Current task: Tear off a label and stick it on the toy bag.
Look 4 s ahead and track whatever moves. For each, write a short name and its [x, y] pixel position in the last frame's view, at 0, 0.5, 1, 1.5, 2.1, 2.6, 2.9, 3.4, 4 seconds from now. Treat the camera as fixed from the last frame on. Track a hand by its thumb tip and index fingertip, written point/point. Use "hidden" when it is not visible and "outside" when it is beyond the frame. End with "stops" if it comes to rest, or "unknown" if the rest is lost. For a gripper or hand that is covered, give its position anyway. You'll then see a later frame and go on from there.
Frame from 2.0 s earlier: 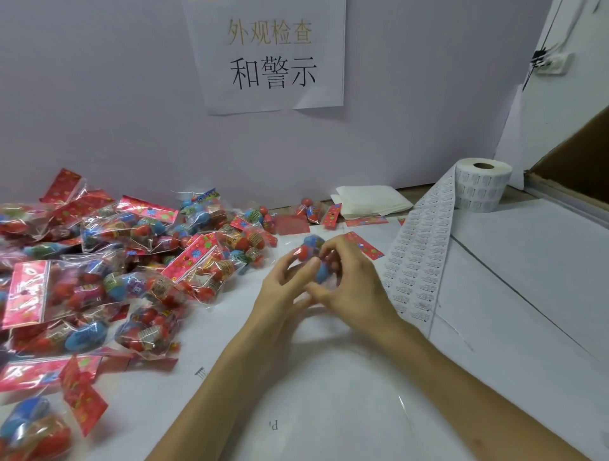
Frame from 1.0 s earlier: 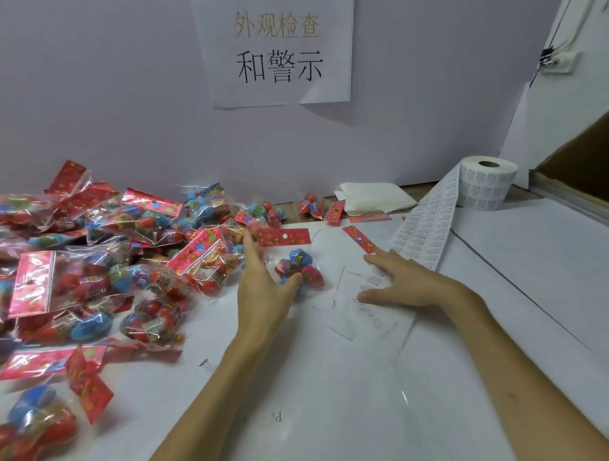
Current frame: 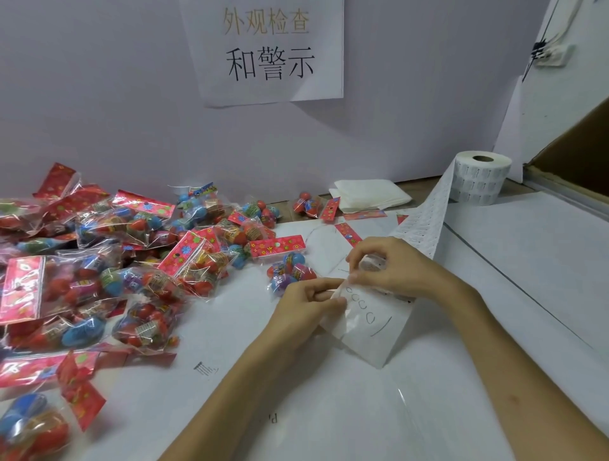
white label strip trailing from a roll: [412, 242] [415, 236] [429, 241] [432, 235] [435, 237] stops
left hand: [344, 299]/[352, 284] [345, 306]/[353, 289] [377, 304]/[389, 302] [374, 299]/[384, 293] [380, 302]/[391, 297] [377, 305]/[389, 291] [379, 306]/[389, 289] stops
right hand: [346, 277]/[348, 270] [350, 284]/[358, 276] [364, 286]/[374, 283] [366, 286]/[374, 278] [367, 290]/[379, 285] [375, 282]/[383, 285] [381, 280]/[383, 285] [372, 286]/[378, 282] [378, 279]/[379, 283]

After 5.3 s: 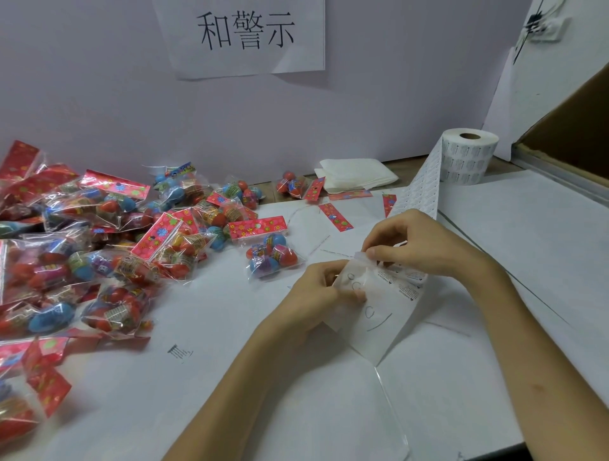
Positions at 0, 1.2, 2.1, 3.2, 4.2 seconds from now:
clear bag of blue and red toy eggs: [268, 250] [268, 250] [268, 250] [266, 222] [256, 219]
white label strip trailing from a roll: [417, 207] [402, 237] stops
small white printed label: [364, 259] [330, 246] [328, 233] [305, 219] [291, 224]
left hand: [364, 293]/[370, 273] [317, 250]/[337, 252] [265, 246]/[225, 240] [287, 227]/[284, 221] [285, 224]/[275, 216]
right hand: [368, 254]/[362, 256] [330, 239]/[325, 229] [334, 234]/[329, 234] [329, 230]/[307, 223] [318, 237]/[289, 226]

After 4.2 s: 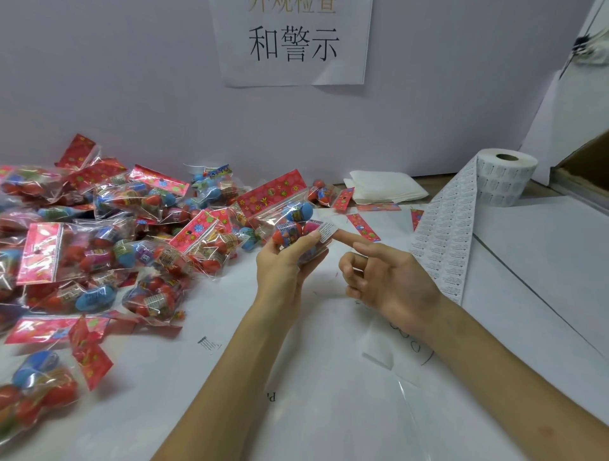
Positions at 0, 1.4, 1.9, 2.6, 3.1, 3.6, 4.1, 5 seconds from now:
clear bag of blue and red toy eggs: [290, 223] [324, 229] [332, 230] [337, 231] [324, 227] [331, 227] stops
small white printed label: [325, 231] [354, 246] [361, 247] [364, 243] [357, 239] [362, 242] [355, 249] [355, 243]
left hand: [318, 231]/[308, 222] [348, 245]/[336, 229] [352, 246]/[349, 232] [343, 234]/[348, 227] [334, 231]/[346, 225] [350, 234]/[348, 223] [358, 262]/[349, 234] [357, 259]/[341, 233]
right hand: [352, 247]/[323, 233] [359, 234]/[364, 240] [370, 228]/[362, 233] [364, 228]/[353, 233] [355, 245]/[347, 225] [361, 237]/[351, 230] [360, 243]/[353, 242] [357, 246]/[353, 242]

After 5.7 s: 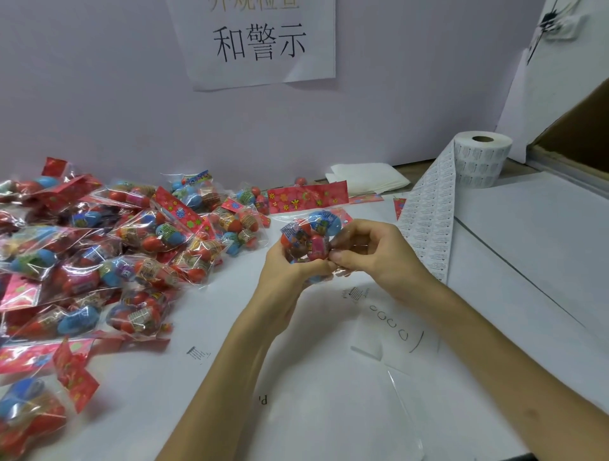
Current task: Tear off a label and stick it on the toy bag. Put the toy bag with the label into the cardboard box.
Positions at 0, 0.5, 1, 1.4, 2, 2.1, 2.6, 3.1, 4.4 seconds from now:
clear bag of blue and red toy eggs: [313, 234] [298, 240] [314, 237] [326, 258] [338, 245] [326, 248] [358, 250] outside hidden
white label strip trailing from a roll: [427, 247] [427, 247] [427, 247] [427, 247] [427, 247] [427, 247] [427, 247] [427, 247] [401, 236]
small white printed label: [330, 250] [325, 258] [335, 273] [344, 286] [319, 267] [302, 269] [328, 257] outside hidden
left hand: [338, 267]/[324, 237] [307, 234]/[307, 236] [318, 227]/[323, 232] [315, 231]/[330, 247] [317, 240]/[307, 231] [304, 236]/[296, 230] [305, 228]/[304, 226] [298, 239]/[307, 238] [309, 258]/[288, 232]
right hand: [330, 257]/[332, 247] [331, 233]/[319, 242] [320, 243]/[318, 234] [331, 235]/[325, 232] [340, 233]/[342, 235] [343, 233]/[335, 237] [359, 243]/[349, 231] [546, 153]/[526, 157] [346, 273]/[344, 274]

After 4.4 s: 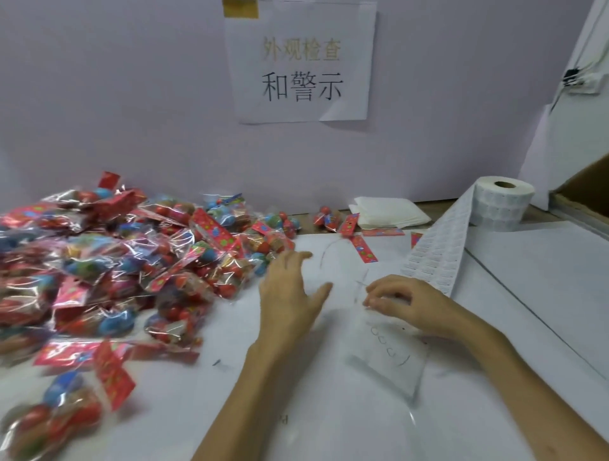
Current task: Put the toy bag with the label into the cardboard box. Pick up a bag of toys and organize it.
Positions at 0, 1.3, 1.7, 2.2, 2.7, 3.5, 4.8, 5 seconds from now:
white label strip trailing from a roll: [428, 274] [422, 275] [418, 276] [414, 273] [425, 270] stops
clear bag of red and orange toy eggs: hidden [292, 286] [320, 277] stops
left hand: [333, 285]/[314, 258] [346, 291]/[340, 281] [363, 309]/[354, 294] [349, 306]/[354, 294] [360, 311]/[371, 287] [360, 320]/[365, 283] [357, 320]/[375, 281] [357, 317]/[370, 282]
right hand: [368, 303]/[366, 304] [371, 332]/[361, 300] [365, 325]/[364, 297] [376, 313]/[367, 299] [385, 311]/[374, 299] [383, 312]/[378, 295] [380, 299]/[387, 293] [386, 296]/[387, 297]

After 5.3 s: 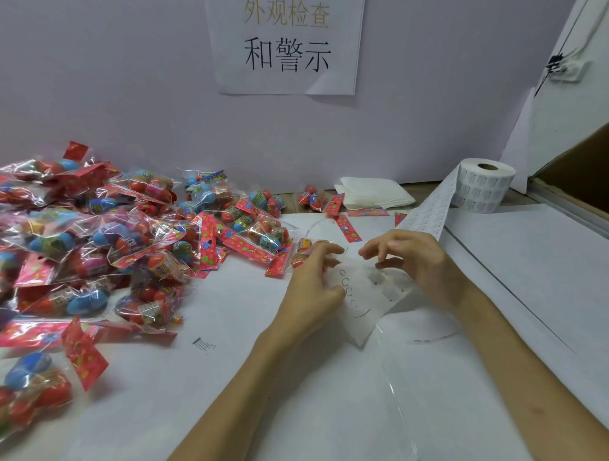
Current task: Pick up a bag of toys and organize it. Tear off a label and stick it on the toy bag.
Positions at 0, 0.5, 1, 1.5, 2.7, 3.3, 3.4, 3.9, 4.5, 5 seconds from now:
clear bag of red and orange toy eggs: [300, 254] [300, 254] [300, 254] [300, 254] [357, 252] [361, 262] [360, 264] [350, 268] [333, 259] [306, 247]
small white printed label: [377, 277] [373, 281] [366, 263] [360, 266] [378, 222] [377, 211] [375, 212] [366, 216] [368, 212] [345, 236]
left hand: [335, 288]/[346, 252] [340, 289]/[352, 254] [354, 269]/[357, 267] [346, 271]/[358, 268] [336, 260]/[349, 234] [355, 248]/[356, 253] [356, 252]/[357, 252] [345, 256]/[350, 249] [353, 265]/[345, 263] [323, 243]/[325, 244]
right hand: [386, 248]/[379, 265] [368, 278]/[360, 261] [382, 247]/[368, 239] [370, 256]/[360, 243] [379, 230]/[373, 230] [370, 248]/[373, 216] [366, 253]/[371, 218] [362, 253]/[364, 222] [371, 236]/[371, 216] [373, 239]/[347, 243]

